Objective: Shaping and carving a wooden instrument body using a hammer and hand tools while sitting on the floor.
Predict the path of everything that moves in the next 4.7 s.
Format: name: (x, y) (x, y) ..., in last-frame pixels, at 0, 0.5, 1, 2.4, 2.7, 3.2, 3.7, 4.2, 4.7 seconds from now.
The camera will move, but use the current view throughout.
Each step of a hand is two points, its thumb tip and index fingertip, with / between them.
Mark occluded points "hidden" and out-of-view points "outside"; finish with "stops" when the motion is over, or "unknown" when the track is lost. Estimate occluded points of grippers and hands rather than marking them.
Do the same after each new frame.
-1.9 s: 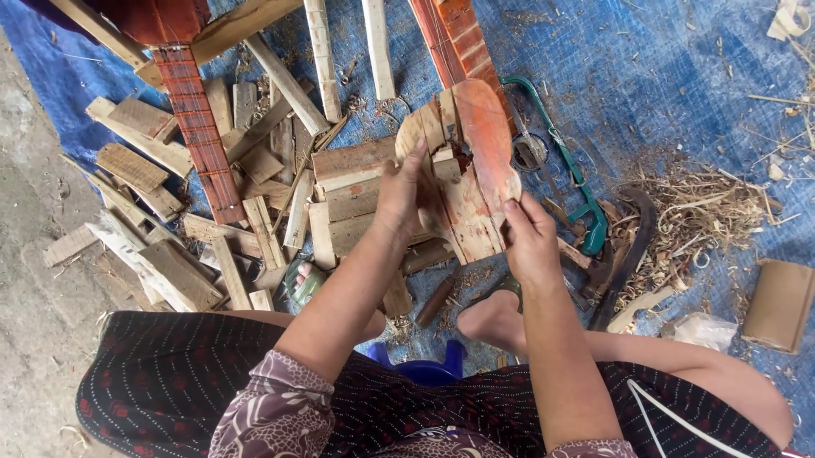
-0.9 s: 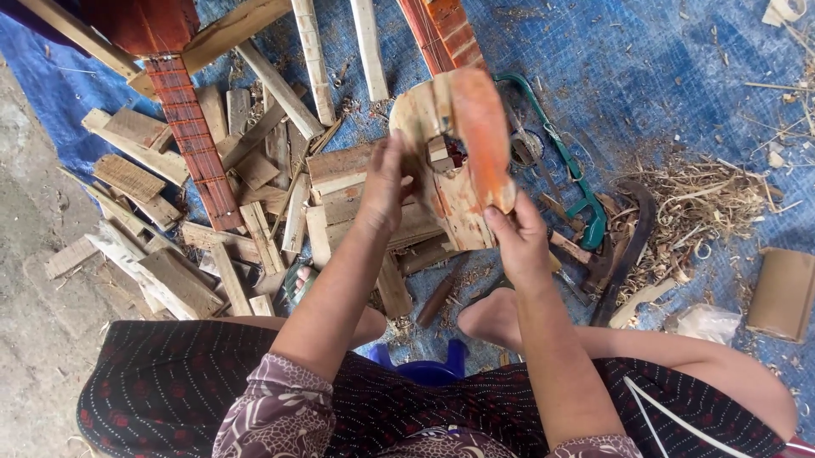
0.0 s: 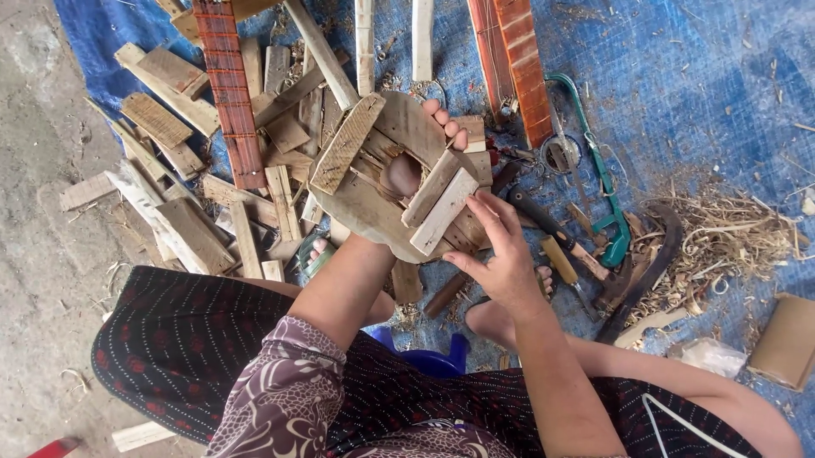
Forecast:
guitar-shaped wooden instrument body: (402, 178) (407, 181) (402, 176) (447, 160) (462, 163) (471, 161) (479, 144) (411, 151) (412, 160)
left hand: (402, 120)/(436, 104) (411, 121)/(441, 99) (409, 129)/(435, 89) (404, 130)/(413, 141) (441, 163)/(432, 146) (443, 161)/(435, 143) (464, 146)/(456, 134) (403, 134)/(389, 123) (400, 137)/(392, 133)
right hand: (442, 255)/(467, 199) (435, 257)/(485, 189) (449, 260)/(487, 201) (470, 219)/(503, 198) (504, 213)/(499, 199) (502, 213)/(510, 194) (457, 223)/(521, 177) (477, 237)/(490, 220) (461, 278)/(456, 266)

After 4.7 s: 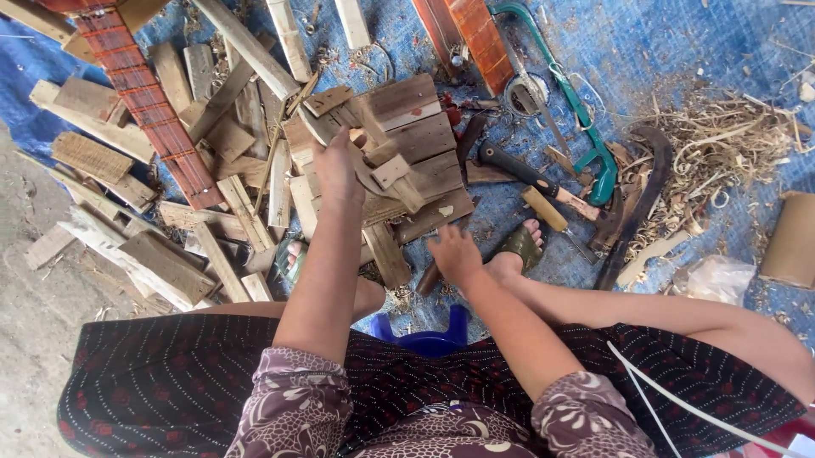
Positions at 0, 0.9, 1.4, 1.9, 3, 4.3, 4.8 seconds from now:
guitar-shaped wooden instrument body: (359, 150) (393, 160) (393, 155) (387, 160) (366, 170) (376, 170) (368, 166)
chisel with dark brown wooden handle: (430, 276) (530, 231) (461, 262) (393, 295) (414, 320) (346, 334) (424, 311)
left hand: (337, 129)/(330, 126) (371, 134)/(371, 142) (378, 134)/(372, 140) (351, 143)/(358, 151) (294, 119)/(345, 141) (339, 139)/(351, 151) (337, 140)/(351, 145)
right hand: (446, 254)/(439, 242) (495, 223)/(516, 213) (422, 244)/(433, 244) (363, 284)/(375, 292) (391, 299)/(402, 298) (337, 316)/(342, 319) (427, 273)/(444, 269)

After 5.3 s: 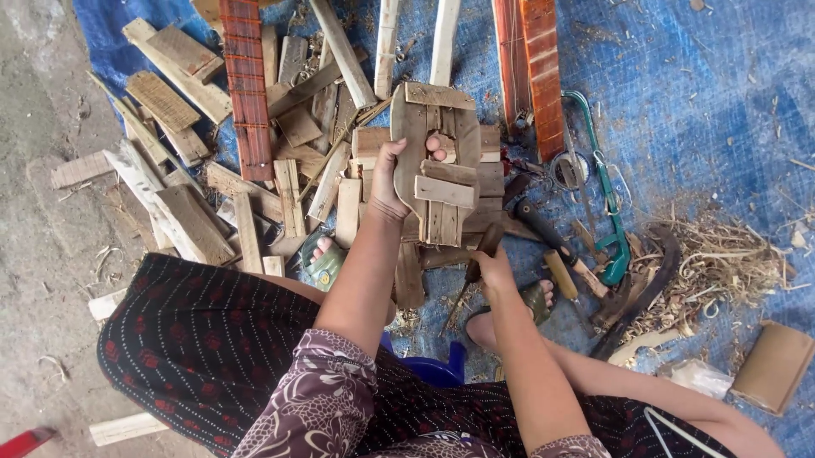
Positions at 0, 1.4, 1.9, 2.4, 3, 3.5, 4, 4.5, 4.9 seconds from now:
guitar-shaped wooden instrument body: (437, 163) (456, 182) (470, 186) (466, 191) (473, 186) (475, 189) (481, 196) (488, 182) (495, 173)
chisel with dark brown wooden handle: (479, 265) (490, 296) stops
left hand: (404, 137)/(431, 137) (465, 179)/(468, 164) (501, 189)/(470, 161) (482, 163)/(459, 156) (441, 161)/(435, 153) (443, 159)/(427, 148) (495, 198)/(477, 194) (474, 193)/(473, 180) (455, 183)/(466, 167)
right hand: (475, 245)/(485, 238) (464, 226)/(463, 216) (496, 223)/(488, 220) (497, 222)/(492, 218) (511, 216)/(510, 214) (514, 214)/(511, 209) (494, 220)/(494, 215) (476, 226)/(506, 199) (484, 225)/(514, 196)

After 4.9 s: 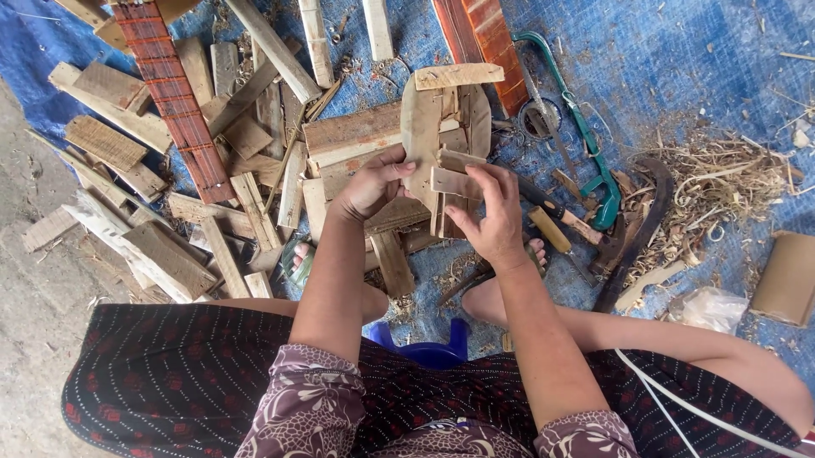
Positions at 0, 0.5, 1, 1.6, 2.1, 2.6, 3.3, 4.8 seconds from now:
guitar-shaped wooden instrument body: (448, 148) (448, 140) (376, 110) (396, 154) (383, 136) (382, 127) (386, 134) (402, 162)
claw hammer with black grip: (558, 211) (558, 211) (558, 211) (558, 211) (568, 212) (557, 216) (518, 191) (378, 183)
left hand: (412, 166)/(422, 146) (431, 167)/(438, 148) (387, 144)/(377, 137) (401, 169)/(392, 164) (380, 159)/(372, 154) (379, 149)/(373, 147) (394, 172)/(390, 164) (386, 179)/(381, 199)
right hand: (443, 206)/(467, 170) (466, 186)/(470, 173) (506, 202)/(518, 192) (531, 226)/(550, 220) (538, 209)/(544, 201) (517, 213)/(537, 199) (560, 139)/(536, 152) (381, 160)/(373, 171)

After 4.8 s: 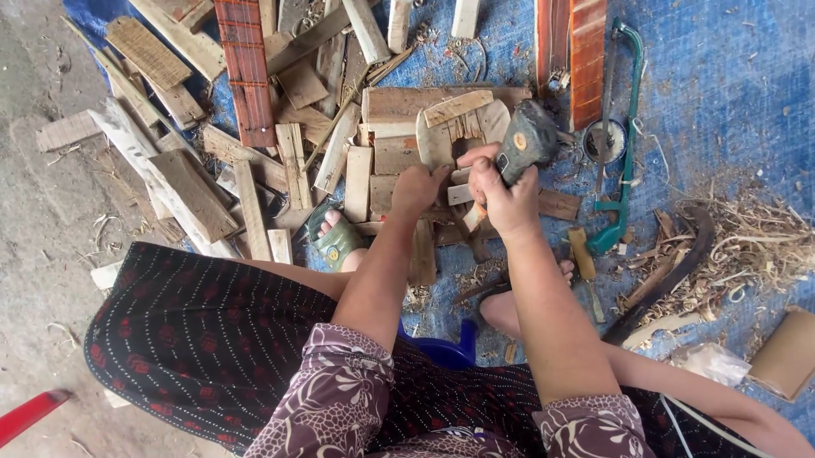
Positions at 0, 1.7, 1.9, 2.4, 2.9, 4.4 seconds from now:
guitar-shaped wooden instrument body: (463, 153) (470, 153) (471, 150) (475, 159) (472, 153) (487, 159)
claw hammer with black grip: (494, 188) (486, 195) (483, 163) (535, 208) (529, 229) (511, 181)
left hand: (445, 166)/(429, 184) (469, 124)/(439, 92) (476, 135)/(441, 89) (454, 142)/(441, 128) (459, 181)/(451, 179) (456, 156)/(450, 154)
right hand: (482, 158)/(464, 165) (492, 167)/(487, 180) (465, 147)/(454, 161) (539, 176)/(521, 191) (551, 201)/(507, 196) (534, 139)/(499, 144)

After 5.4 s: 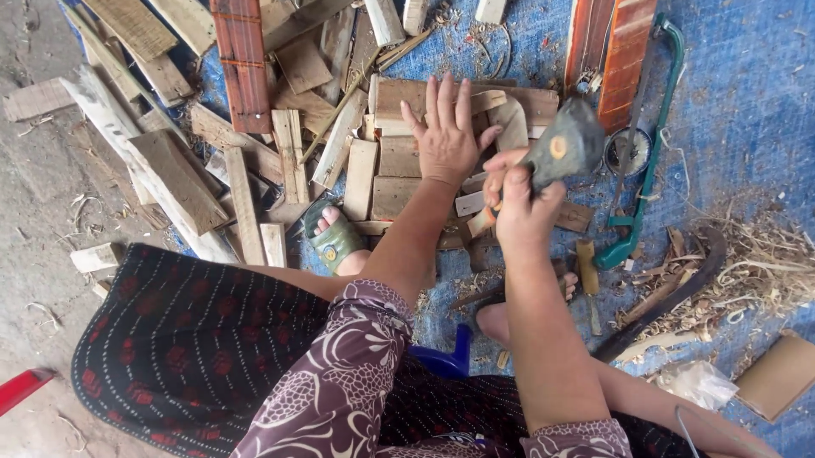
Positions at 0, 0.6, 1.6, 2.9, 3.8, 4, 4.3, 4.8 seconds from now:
claw hammer with black grip: (516, 191) (497, 253) (628, 334) (547, 243) (574, 301) stops
left hand: (502, 122)/(462, 77) (506, 133)/(469, 86) (482, 213)/(486, 210) (431, 187)/(433, 197) (445, 187)/(436, 191) (451, 185)/(435, 203) (454, 196)/(433, 199) (432, 186)/(443, 181)
right hand: (519, 164)/(496, 169) (459, 242)/(462, 233) (684, 367)/(616, 332) (536, 240)/(563, 224) (471, 220)/(522, 198) stops

